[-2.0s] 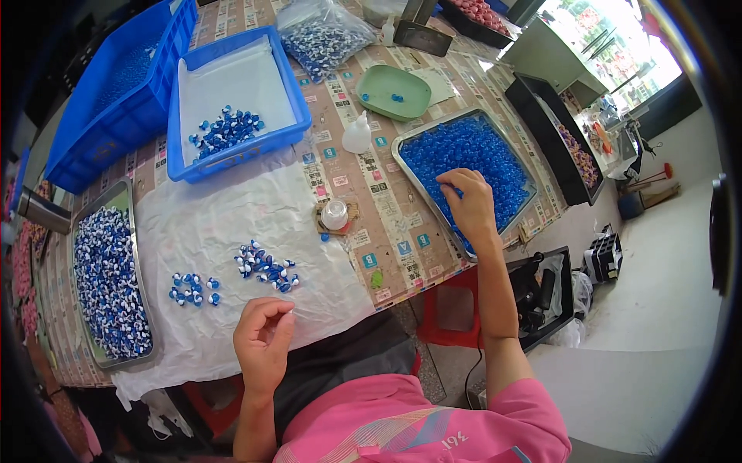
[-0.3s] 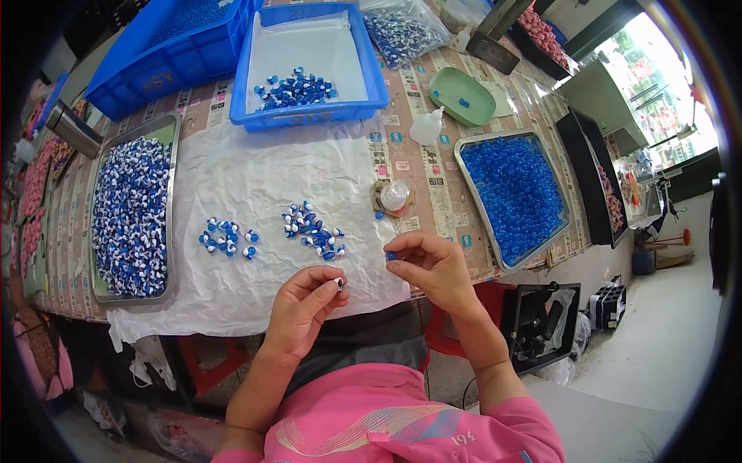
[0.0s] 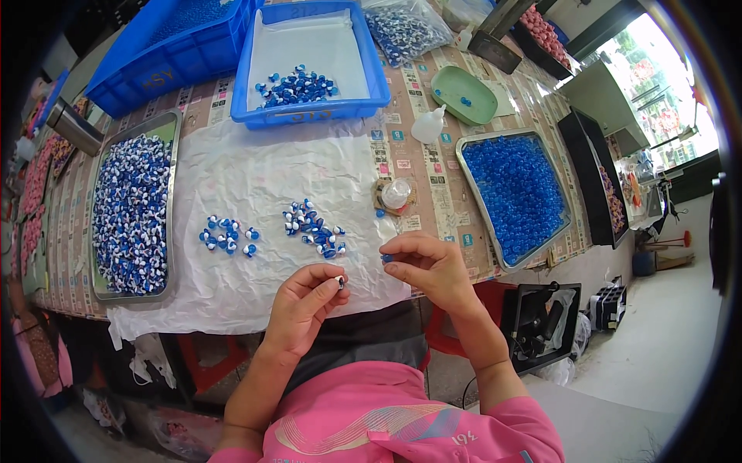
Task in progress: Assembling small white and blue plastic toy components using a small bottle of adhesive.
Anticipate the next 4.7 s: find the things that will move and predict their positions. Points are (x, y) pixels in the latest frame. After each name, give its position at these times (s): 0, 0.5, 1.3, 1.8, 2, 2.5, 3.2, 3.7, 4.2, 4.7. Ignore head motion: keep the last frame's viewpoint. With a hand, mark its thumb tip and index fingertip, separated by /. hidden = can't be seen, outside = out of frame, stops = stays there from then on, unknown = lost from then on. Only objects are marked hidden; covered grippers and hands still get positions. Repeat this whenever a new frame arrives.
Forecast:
blue and white plastic toy piece: (341, 281) (336, 281) (332, 282) (329, 283) (328, 281) (331, 284) (338, 287) (341, 288) (340, 294) (347, 299)
translucent blue plastic cap: (386, 258) (392, 253) (401, 188) (391, 188) (383, 206) (335, 283) (341, 286) (344, 289) (344, 294) (350, 300)
right hand: (390, 271)/(385, 252) (394, 263)/(390, 247) (405, 195)/(403, 180) (402, 192)/(394, 179) (393, 213)/(385, 201) (349, 288)/(339, 277) (354, 292)/(348, 283) (357, 294)/(352, 285) (358, 297)/(351, 287) (362, 300)/(357, 294)

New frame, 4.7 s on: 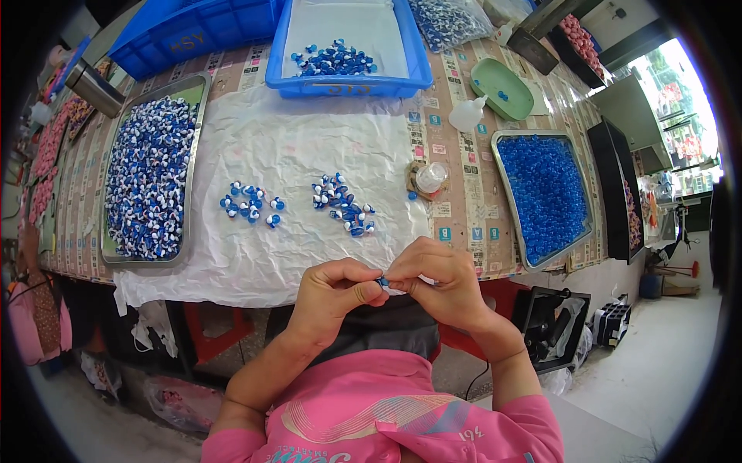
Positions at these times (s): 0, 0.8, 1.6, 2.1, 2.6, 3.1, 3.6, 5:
blue and white plastic toy piece: (381, 281) (354, 263) (363, 263) (355, 260) (323, 241) hidden hidden hidden
translucent blue plastic cap: (384, 282) (354, 259) (364, 260) (354, 259) (326, 240) hidden hidden hidden
blue and white plastic toy piece: hidden hidden hidden hidden hidden hidden (347, 214) (403, 266)
left hand: (376, 289)/(378, 276) (349, 273)/(349, 250) (350, 268)/(360, 248) (351, 273)/(352, 248) (326, 249)/(323, 232) (287, 228)/(296, 211) (345, 218)/(349, 206) (397, 271)/(396, 258)
right hand: (396, 283)/(393, 277) (393, 279)/(392, 268) (410, 278)/(409, 268) (408, 278)/(407, 268) (424, 267)/(422, 259) (546, 208)/(549, 196) (558, 213)/(559, 202) (485, 237)/(489, 222)

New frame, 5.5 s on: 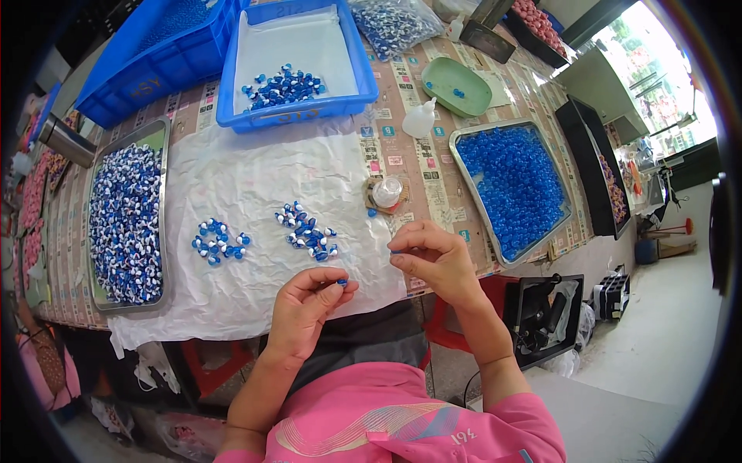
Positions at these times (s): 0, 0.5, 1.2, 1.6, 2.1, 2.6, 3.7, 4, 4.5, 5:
blue and white plastic toy piece: (343, 282) (337, 276) (333, 282) (331, 278) (334, 279) (337, 279) (343, 286) (340, 285) (341, 288) (259, 257)
translucent blue plastic cap: (393, 251) (393, 234) (395, 182) (389, 183) (349, 275) (339, 279) (347, 285) (343, 284) (344, 289) (262, 255)
left hand: (337, 288)/(338, 273) (323, 285)/(327, 267) (313, 289)/(324, 271) (312, 289)/(319, 272) (318, 294)/(321, 270) (318, 295)/(321, 272) (329, 299)/(328, 284) (319, 294)/(324, 279) (322, 295)/(325, 282) (259, 271)/(253, 257)
right hand: (396, 264)/(393, 247) (396, 246)/(392, 232) (396, 190)/(392, 175) (390, 192)/(385, 179) (349, 286)/(343, 274) (337, 290)/(332, 279) (346, 296)/(343, 287) (345, 291)/(339, 278) (344, 293)/(339, 287) (413, 245)/(413, 232)

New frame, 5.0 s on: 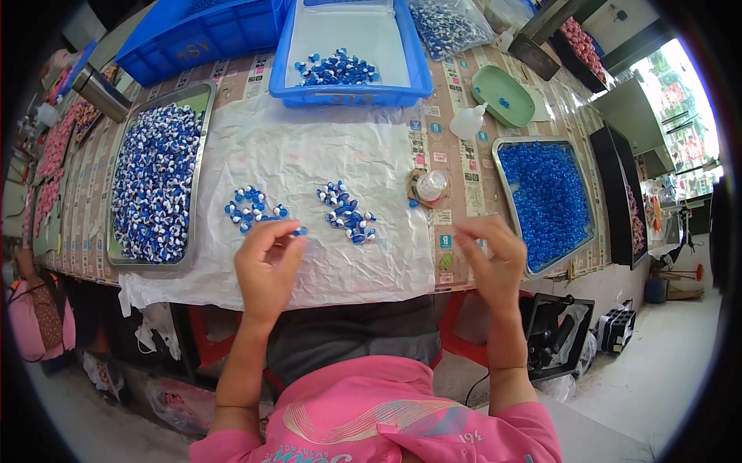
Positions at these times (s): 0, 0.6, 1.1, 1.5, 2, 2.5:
blue and white plastic toy piece: (299, 231) (292, 234) (286, 236) stops
translucent blue plastic cap: (303, 230) (293, 234) (286, 237) (280, 239) stops
blue and white plastic toy piece: hidden hidden hidden (375, 262) (391, 277) (384, 269)
translucent blue plastic cap: hidden hidden hidden hidden (482, 222) (446, 241)
left hand: (303, 243)/(300, 228) (338, 210)/(345, 197) (342, 220)/(349, 213) (368, 269)/(371, 259) (386, 279)/(388, 268) (378, 274)/(381, 259)
right hand: (460, 239)/(462, 227) (556, 209)/(556, 200) (534, 186)/(532, 178) (534, 192)/(535, 181) (483, 234)/(487, 215) (450, 249)/(451, 233)

